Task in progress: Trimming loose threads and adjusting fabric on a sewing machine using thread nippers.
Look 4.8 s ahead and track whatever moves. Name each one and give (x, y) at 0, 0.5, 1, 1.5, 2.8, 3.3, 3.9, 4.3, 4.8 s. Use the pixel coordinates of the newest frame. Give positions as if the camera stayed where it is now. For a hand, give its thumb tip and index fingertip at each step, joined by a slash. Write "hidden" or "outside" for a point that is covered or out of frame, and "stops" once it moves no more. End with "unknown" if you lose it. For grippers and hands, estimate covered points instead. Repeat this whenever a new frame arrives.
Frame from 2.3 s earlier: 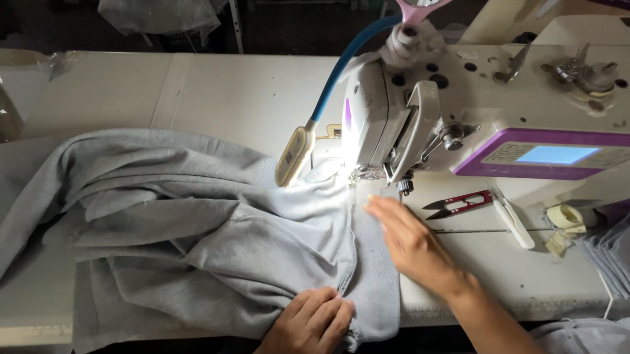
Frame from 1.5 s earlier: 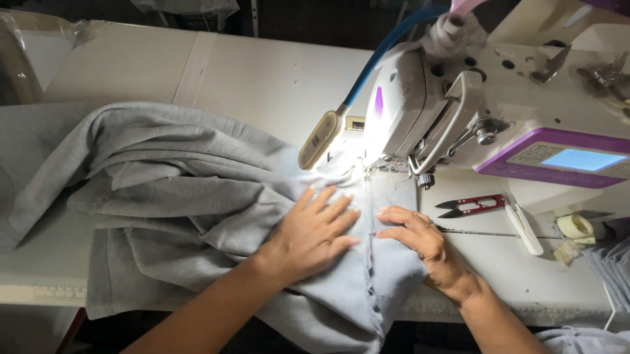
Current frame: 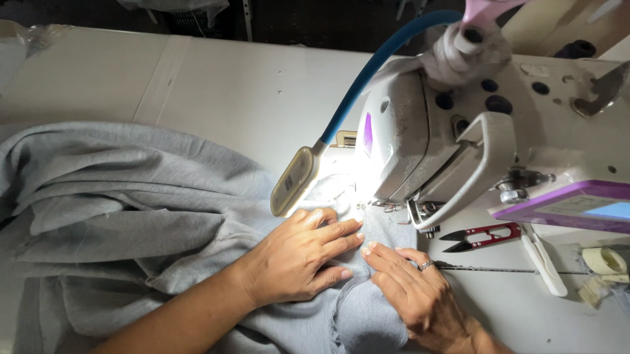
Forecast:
light grey garment: (187, 251) (193, 239) (199, 229) (198, 223) (180, 262) (182, 258) (186, 255) (191, 251) (195, 250)
left hand: (353, 277)/(362, 239) (354, 260)/(360, 226) (351, 246)/(353, 215) (349, 230)/(347, 206) (378, 351)/(357, 320) (338, 301)/(339, 274) (343, 305)/(346, 268) (359, 284)/(341, 266) (349, 286)/(357, 267)
right hand: (381, 285)/(372, 276) (379, 266)/(368, 254) (384, 250)/(367, 242) (381, 243)/(370, 239) (374, 341)/(369, 305) (381, 314)/(370, 307) (395, 309)/(368, 302) (405, 301)/(370, 299) (405, 299)/(370, 298)

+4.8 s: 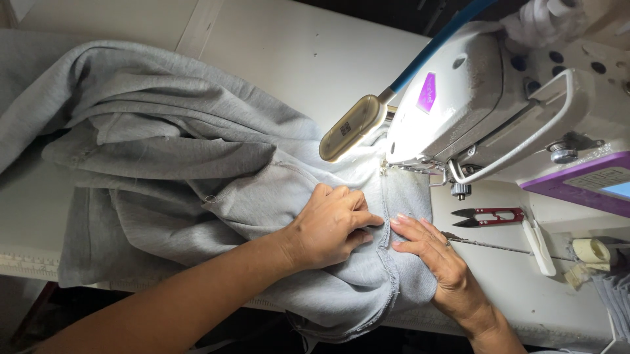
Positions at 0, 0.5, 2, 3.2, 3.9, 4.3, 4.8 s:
light grey garment: (231, 189) (229, 189) (241, 188) (245, 172) (246, 162) (247, 160) (249, 158)
left hand: (371, 240)/(380, 224) (366, 238)/(374, 226) (382, 246)/(391, 218) (387, 219)/(394, 191) (387, 198)/(388, 181) (387, 192)/(387, 179) (388, 186)/(383, 176)
right hand: (426, 254)/(394, 250) (426, 258)/(394, 254) (411, 272)/(394, 249) (407, 247)/(395, 227) (413, 231)/(395, 206) (419, 225)/(396, 201) (432, 224)/(400, 204)

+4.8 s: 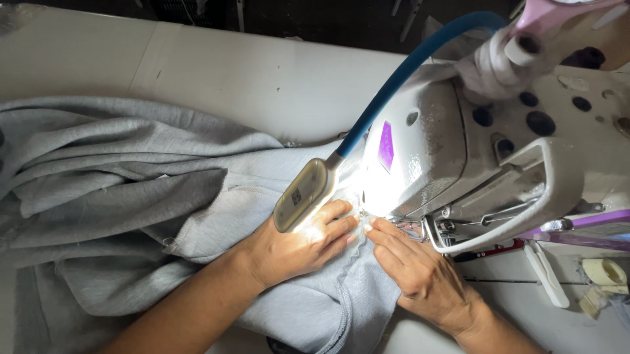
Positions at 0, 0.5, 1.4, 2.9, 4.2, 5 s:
light grey garment: (195, 222) (198, 219) (174, 252) (178, 276) (189, 271) (191, 265)
left hand: (356, 235)/(349, 224) (356, 227)/(348, 217) outside/(325, 308) (331, 303)/(318, 300) (359, 310)/(368, 276) (353, 320)/(365, 264)
right hand: (412, 268)/(374, 250) (412, 260)/(372, 241) outside/(362, 351) outside/(375, 350) (403, 352)/(381, 333) outside/(378, 331)

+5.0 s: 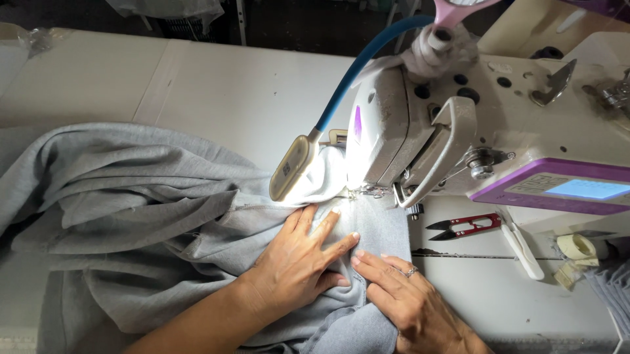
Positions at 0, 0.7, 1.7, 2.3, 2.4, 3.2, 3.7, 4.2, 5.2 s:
light grey garment: (205, 236) (211, 229) (209, 229) (212, 220) (211, 218) (212, 216) (212, 207) (211, 201) (196, 220)
left hand: (348, 286)/(357, 235) (363, 261)/(352, 208) (359, 271)/(357, 229) (356, 253)/(357, 213) (355, 250)/(356, 210) (355, 248)/(357, 213) (353, 232)/(353, 208) (351, 220)/(346, 204) (331, 318)/(313, 272)
right hand: (397, 318)/(370, 293) (386, 304)/(377, 298) (370, 277)/(374, 286) (377, 263)/(371, 272) (380, 263)/(370, 267) (381, 257)/(370, 262) (377, 243)/(361, 239) (375, 228)/(363, 228) (380, 327)/(355, 298)

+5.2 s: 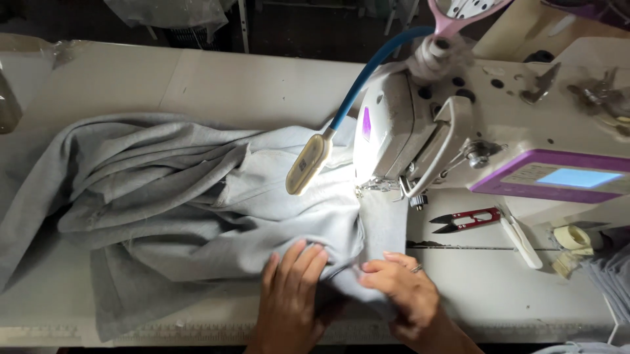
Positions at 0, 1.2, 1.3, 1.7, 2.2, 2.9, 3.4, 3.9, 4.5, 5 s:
light grey garment: (217, 211) (220, 235) (220, 236) (216, 234) (217, 232) (214, 232) stops
left hand: (341, 299)/(324, 257) (341, 255)/(333, 250) (352, 255)/(356, 232) (331, 246)/(332, 245) (362, 264)/(362, 224) (359, 265)/(354, 239) (354, 276)/(362, 243) (355, 263)/(364, 244) (321, 241)/(335, 214) (340, 245)/(347, 223)
right hand: (387, 307)/(363, 282) (384, 316)/(387, 303) (386, 312)/(390, 305) (378, 311)/(379, 300) (379, 315)/(370, 285) (397, 318)/(373, 297) (414, 269)/(374, 239) (375, 244)/(359, 222) (384, 280)/(357, 235) (387, 286)/(358, 241)

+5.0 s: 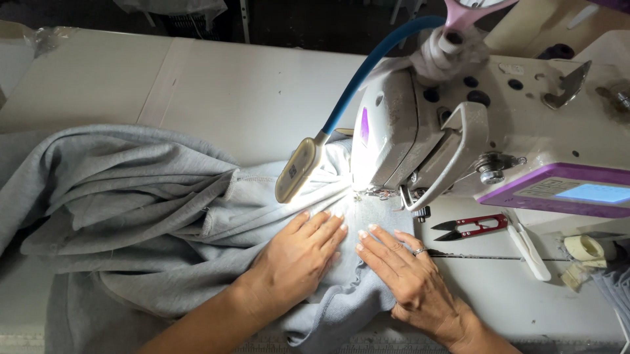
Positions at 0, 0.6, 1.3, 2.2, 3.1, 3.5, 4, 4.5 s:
light grey garment: (202, 232) (204, 230) (206, 224) (209, 218) (208, 210) (207, 209) (202, 230) (206, 242)
left hand: (339, 252)/(346, 228) (355, 262)/(362, 220) (359, 264)/(365, 220) (360, 247)/(365, 207) (354, 214)/(347, 205) (350, 210)/(346, 201) (319, 323)/(325, 316) (329, 274)/(324, 262)
right hand: (388, 297)/(358, 248) (397, 299)/(362, 251) (380, 296)/(363, 248) (384, 269)/(363, 233) (399, 256)/(360, 216) (404, 255)/(361, 211) (380, 277)/(346, 256) (386, 326)/(374, 321)

